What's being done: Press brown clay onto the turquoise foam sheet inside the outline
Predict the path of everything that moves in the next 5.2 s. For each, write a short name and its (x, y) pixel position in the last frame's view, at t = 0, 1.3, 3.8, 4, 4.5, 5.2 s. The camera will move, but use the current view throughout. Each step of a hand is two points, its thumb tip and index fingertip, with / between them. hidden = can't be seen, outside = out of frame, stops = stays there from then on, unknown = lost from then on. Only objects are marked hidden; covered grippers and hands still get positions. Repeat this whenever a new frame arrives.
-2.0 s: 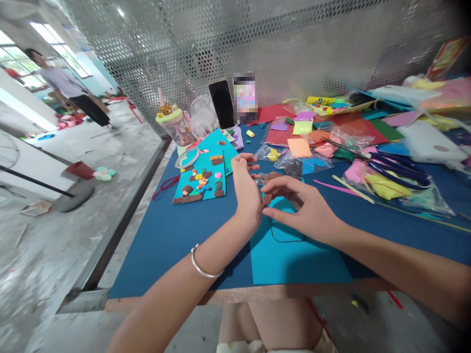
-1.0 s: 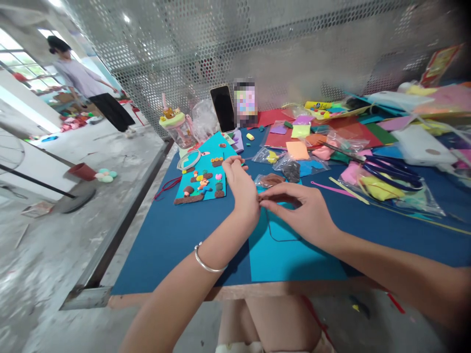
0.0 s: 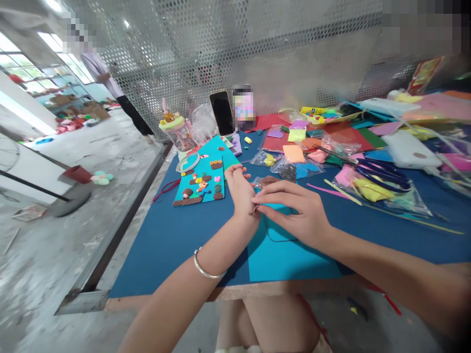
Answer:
piece of brown clay: (255, 207) (244, 203) hidden hidden hidden hidden
right hand: (262, 207)/(253, 205) (264, 208)/(251, 208) (192, 283)/(205, 220) (220, 250)/(218, 209) (222, 218)/(218, 199) (266, 178)/(262, 167)

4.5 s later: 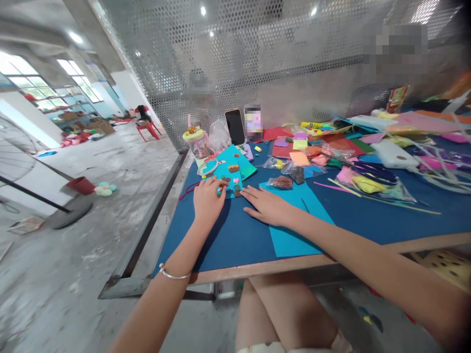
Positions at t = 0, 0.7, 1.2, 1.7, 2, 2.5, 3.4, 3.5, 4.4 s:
turquoise foam sheet with outline: (297, 217) (297, 217) (297, 217) (307, 201) (312, 216) (312, 216) (318, 213) (314, 223) (306, 222)
left hand: (224, 187)/(228, 186) (249, 224)/(251, 213) (257, 179)/(264, 180) (261, 180)/(267, 178) (269, 193)/(270, 189) (241, 168)/(244, 171) (292, 214)/(292, 214) (282, 218)/(288, 216) (272, 258)/(257, 223)
right hand: (243, 210)/(238, 195) (281, 175)/(276, 167) (276, 181)/(269, 172) (275, 187)/(267, 177) (274, 190)/(266, 181) (277, 184)/(269, 179) (298, 175)/(287, 173) (296, 200)/(283, 196) (306, 225)/(294, 214)

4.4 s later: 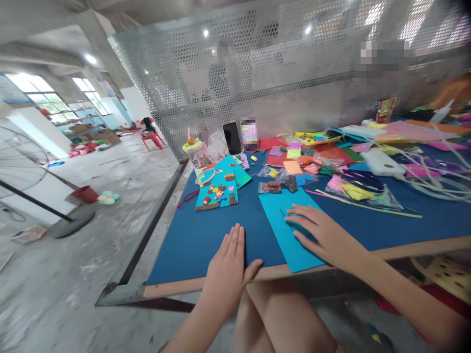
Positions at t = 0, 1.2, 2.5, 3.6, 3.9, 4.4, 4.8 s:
turquoise foam sheet with outline: (296, 229) (304, 219) stops
piece of brown clay: hidden (287, 218) (303, 229) (308, 229) (311, 230) (317, 227) (317, 227)
left hand: (263, 266)/(250, 231) (287, 226)/(292, 212) (299, 241)/(306, 233) (303, 244)/(308, 232) (303, 244)/(308, 232) (306, 244)/(315, 227) (306, 244)/(316, 229)
right hand: (296, 233)/(285, 222) (310, 226)/(301, 215) (309, 232)/(305, 230) (316, 229)/(311, 230) (320, 227)/(314, 229) (326, 229)/(317, 230) (338, 235)/(316, 229)

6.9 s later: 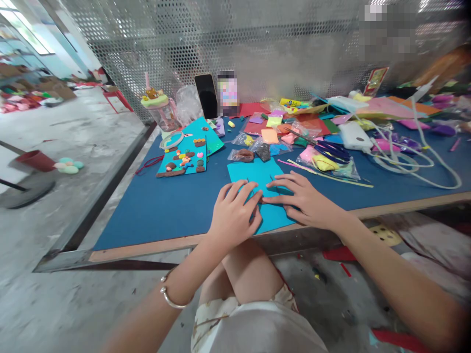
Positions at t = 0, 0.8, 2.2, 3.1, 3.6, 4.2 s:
piece of brown clay: (263, 200) (267, 198) (278, 193) (272, 195) stops
left hand: (258, 207)/(262, 196) (258, 211)/(267, 199) (266, 207)/(276, 192) (271, 199)/(273, 185) (273, 201)/(273, 190) (269, 201)/(270, 191)
right hand: (283, 205)/(263, 202) (290, 199)/(268, 199) (298, 197)/(279, 195) (296, 199)/(277, 197) (295, 198)/(276, 192) (292, 199)/(273, 189)

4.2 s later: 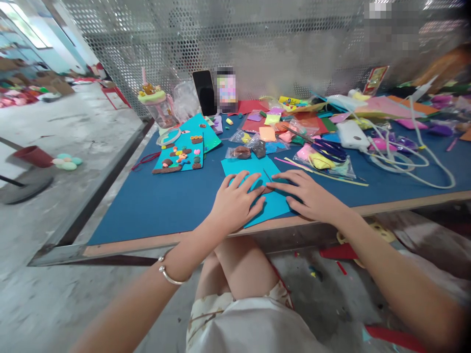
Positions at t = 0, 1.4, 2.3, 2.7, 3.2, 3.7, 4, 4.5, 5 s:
plastic bag of brown clay: (239, 153) (239, 153) (239, 153) (241, 153) (241, 147) (240, 149) (244, 143) (244, 148) (243, 149)
left hand: (264, 198)/(266, 189) (269, 202)/(272, 187) (256, 202)/(261, 188) (237, 170)/(243, 161) (230, 152)/(233, 148) (234, 150)/(234, 150) (240, 183)/(253, 181) (245, 195)/(253, 195) (243, 198)/(257, 194)
right hand: (287, 198)/(268, 187) (293, 194)/(274, 188) (282, 198)/(265, 189) (246, 161)/(238, 149) (236, 153)/(234, 147) (234, 157)/(234, 147) (239, 151)/(239, 141) (238, 156)/(237, 146) (238, 156)/(236, 148)

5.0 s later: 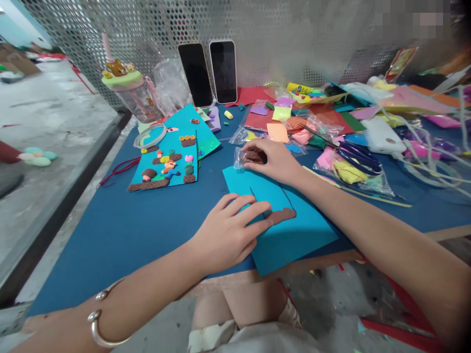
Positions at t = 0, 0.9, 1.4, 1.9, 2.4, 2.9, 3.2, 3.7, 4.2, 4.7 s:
left hand: (258, 230)/(275, 222) (262, 230)/(273, 217) (272, 243)/(282, 221) (275, 240)/(281, 217) (271, 232)/(275, 212) (277, 241)/(292, 216) (279, 237)/(287, 211) (284, 247)/(295, 216) (283, 242)/(291, 212) (291, 252)/(302, 213)

